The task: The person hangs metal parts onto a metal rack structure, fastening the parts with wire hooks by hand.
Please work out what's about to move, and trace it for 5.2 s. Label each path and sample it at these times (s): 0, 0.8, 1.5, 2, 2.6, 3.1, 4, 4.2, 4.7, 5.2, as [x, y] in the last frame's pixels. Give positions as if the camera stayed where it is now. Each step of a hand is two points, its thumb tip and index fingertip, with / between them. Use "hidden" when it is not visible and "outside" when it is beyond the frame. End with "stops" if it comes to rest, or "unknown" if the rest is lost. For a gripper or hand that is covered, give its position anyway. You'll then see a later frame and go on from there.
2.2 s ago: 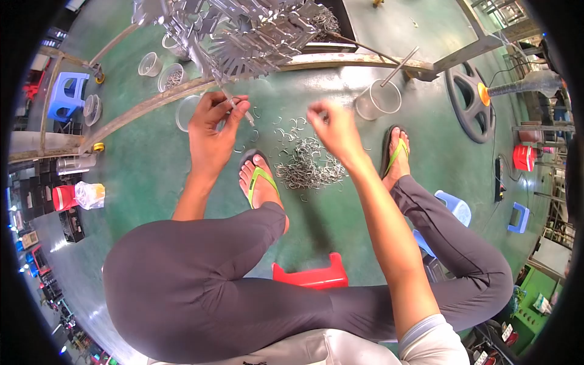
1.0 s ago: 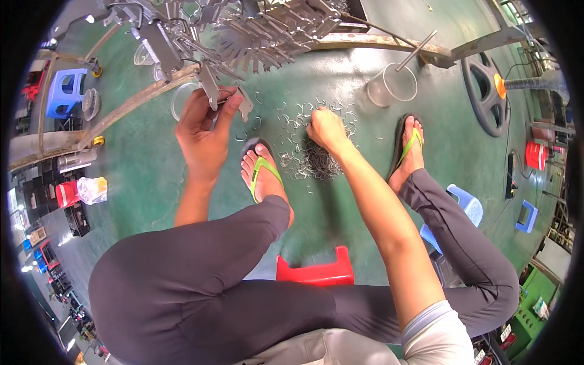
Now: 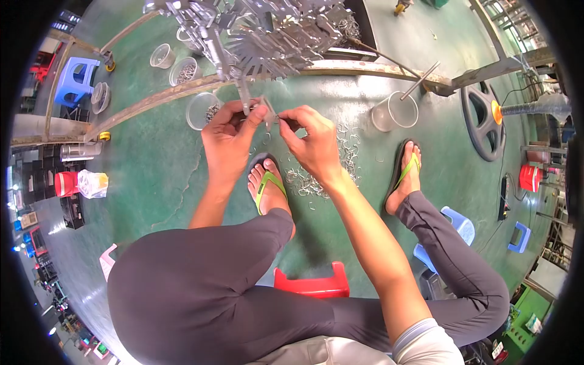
hanging rack loaded with metal plates: [260, 35] [271, 1] outside [277, 11] [296, 11] [275, 14] outside outside outside outside
left hand: [259, 109]/[256, 102] [273, 117]/[274, 108] [248, 83]/[262, 84] [276, 101]/[287, 100] [281, 105]/[293, 103] [277, 94]/[290, 99] [269, 96]/[280, 94] [271, 91]/[281, 94] [272, 95]/[282, 92] [271, 92]/[283, 88]
right hand: [284, 123]/[284, 115] [275, 109]/[282, 106] [276, 97]/[290, 100] [299, 114]/[306, 116] [304, 123]/[309, 120] [296, 107]/[306, 108] [293, 105]/[304, 108] [291, 102]/[303, 105] [292, 102]/[304, 100] [305, 106]/[306, 98]

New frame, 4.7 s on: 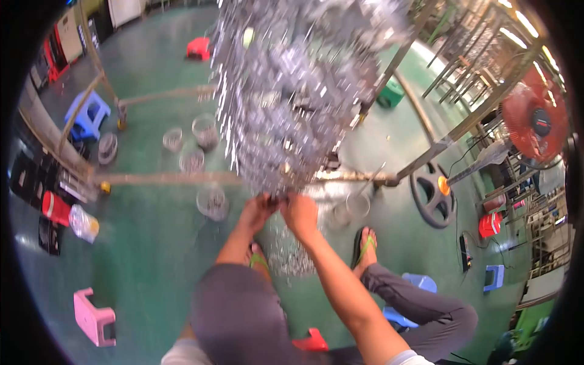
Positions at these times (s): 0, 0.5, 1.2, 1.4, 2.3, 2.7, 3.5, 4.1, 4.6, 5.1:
hanging rack loaded with metal plates: [287, 91] [281, 137] [283, 188] stops
stamped metal plate: hidden hidden [283, 226] [272, 225] [274, 224] [279, 236] [273, 211] [262, 206] [261, 208] [268, 211]
left hand: [266, 196]/[273, 194] [267, 193]/[274, 192] [287, 238]/[283, 218] [276, 229]/[273, 215] [278, 235]/[280, 222] [278, 237]/[279, 228] [273, 215]/[260, 219] [264, 210]/[251, 214] [260, 209]/[246, 219] [264, 210]/[257, 216]
right hand: [282, 202]/[289, 201] [290, 205]/[291, 200] [280, 238]/[287, 233] [279, 239]/[280, 237] [306, 219]/[304, 214] [287, 235]/[286, 229] [274, 229]/[275, 226] [274, 220]/[274, 213] [276, 223]/[274, 216] [274, 227]/[272, 220]

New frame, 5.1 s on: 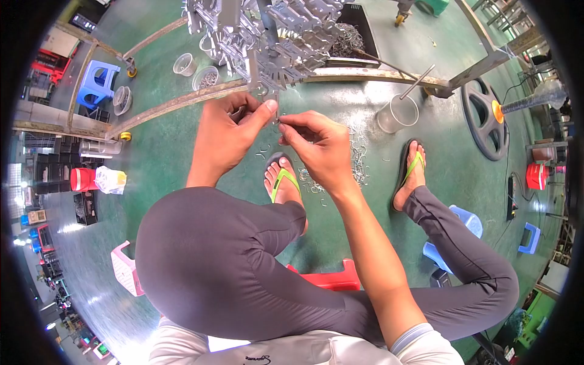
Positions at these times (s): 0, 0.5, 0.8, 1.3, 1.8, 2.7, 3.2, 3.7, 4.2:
stamped metal plate: [274, 108] [275, 140] [280, 144] [285, 145] [292, 119] [300, 119] [299, 120] [289, 126] [288, 128]
small wire hook: [277, 120] [285, 131] [288, 133] [292, 130] [295, 102] hidden hidden hidden hidden
small wire hook: hidden hidden hidden hidden hidden hidden [317, 147] [300, 135] [296, 134]
left hand: [266, 106]/[260, 117] [272, 131]/[290, 126] [276, 135]/[290, 127] [283, 131]/[291, 121] [284, 112]/[293, 107] [287, 113]/[296, 111] [289, 116]/[298, 112] [279, 125]/[294, 113] [279, 125]/[291, 113]
right hand: [285, 129]/[283, 120] [290, 128]/[287, 118] [296, 127]/[293, 117] [301, 125]/[298, 115] [340, 172]/[337, 168] [337, 195]/[340, 194] [317, 152]/[322, 147] [304, 146]/[306, 135] [301, 143]/[300, 136]

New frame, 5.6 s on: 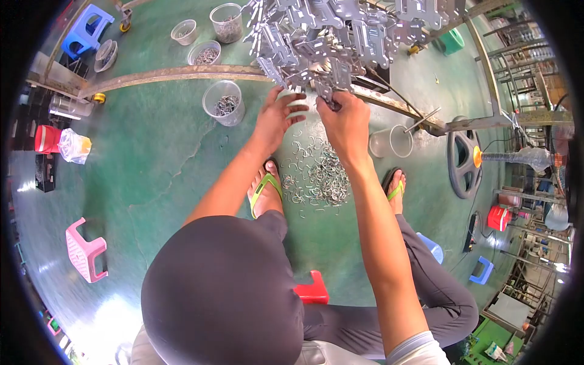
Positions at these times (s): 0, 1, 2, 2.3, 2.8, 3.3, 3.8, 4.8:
hanging rack loaded with metal plates: [333, 41] [347, 45] outside hidden outside outside outside [370, 14]
left hand: [287, 93]/[294, 90] [305, 98]/[311, 101] [301, 101]/[312, 103] [305, 106]/[313, 104] [307, 107]/[313, 108] [305, 104]/[309, 105] [301, 103]/[311, 105] [313, 108]/[317, 109]
right hand: [322, 103]/[329, 104] [327, 110]/[333, 108] [429, 83]/[440, 64] unknown

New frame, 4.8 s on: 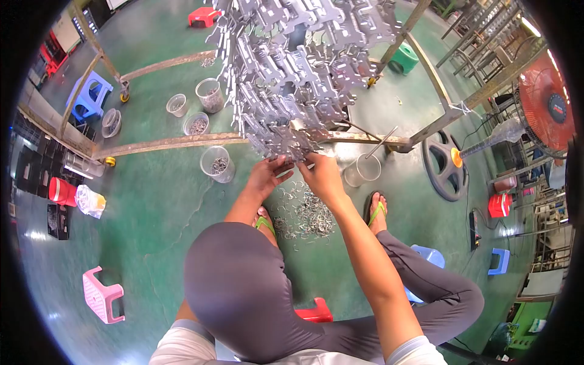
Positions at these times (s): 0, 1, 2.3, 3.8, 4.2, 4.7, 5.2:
hanging rack loaded with metal plates: [297, 78] [290, 84] [284, 99] [284, 99] [284, 99] [284, 99] [279, 99]
stamped metal plate: hidden hidden [283, 176] [273, 170] [271, 170] [274, 161] [282, 157]
small wire hook: hidden hidden hidden [295, 177] [277, 174] hidden hidden
left hand: [281, 157]/[285, 157] [281, 158]/[285, 158] [276, 170]/[274, 160] [270, 166]/[267, 159] [267, 165]/[264, 158] [269, 170]/[267, 164] [279, 159]/[280, 153]
right hand: [300, 163]/[305, 161] [297, 161]/[306, 163] [280, 178]/[289, 178] [297, 183]/[296, 175] [282, 183]/[281, 174] [277, 159]/[284, 152] [281, 157]/[285, 154]

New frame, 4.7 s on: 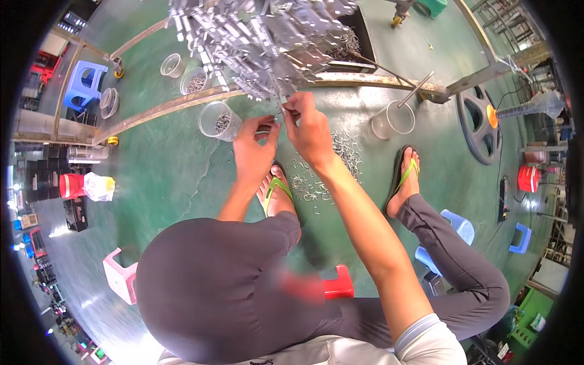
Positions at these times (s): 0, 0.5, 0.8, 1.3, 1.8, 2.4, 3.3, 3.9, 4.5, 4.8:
hanging rack loaded with metal plates: [265, 44] [294, 27] [294, 20] [282, 12] [299, 18] [292, 38] outside outside outside [260, 19]
stamped metal plate: [281, 114] [292, 108] [291, 91] hidden hidden hidden hidden hidden hidden hidden
left hand: [275, 126]/[272, 117] [288, 110]/[289, 103] [286, 105]/[286, 97] [255, 83]/[267, 77] [279, 84]/[290, 85] [276, 87]/[285, 80] [268, 111]/[282, 115] [167, 100]/[205, 97] [268, 100]/[281, 102] [266, 102]/[276, 99]
right hand: [284, 110]/[293, 101] [288, 108]/[294, 104] [287, 94]/[295, 95] [286, 79]/[294, 75] [304, 86]/[309, 89] [303, 88]/[310, 92] [331, 66]/[349, 17] [370, 16]/outside [309, 79]/[310, 74] [296, 94]/[301, 98]

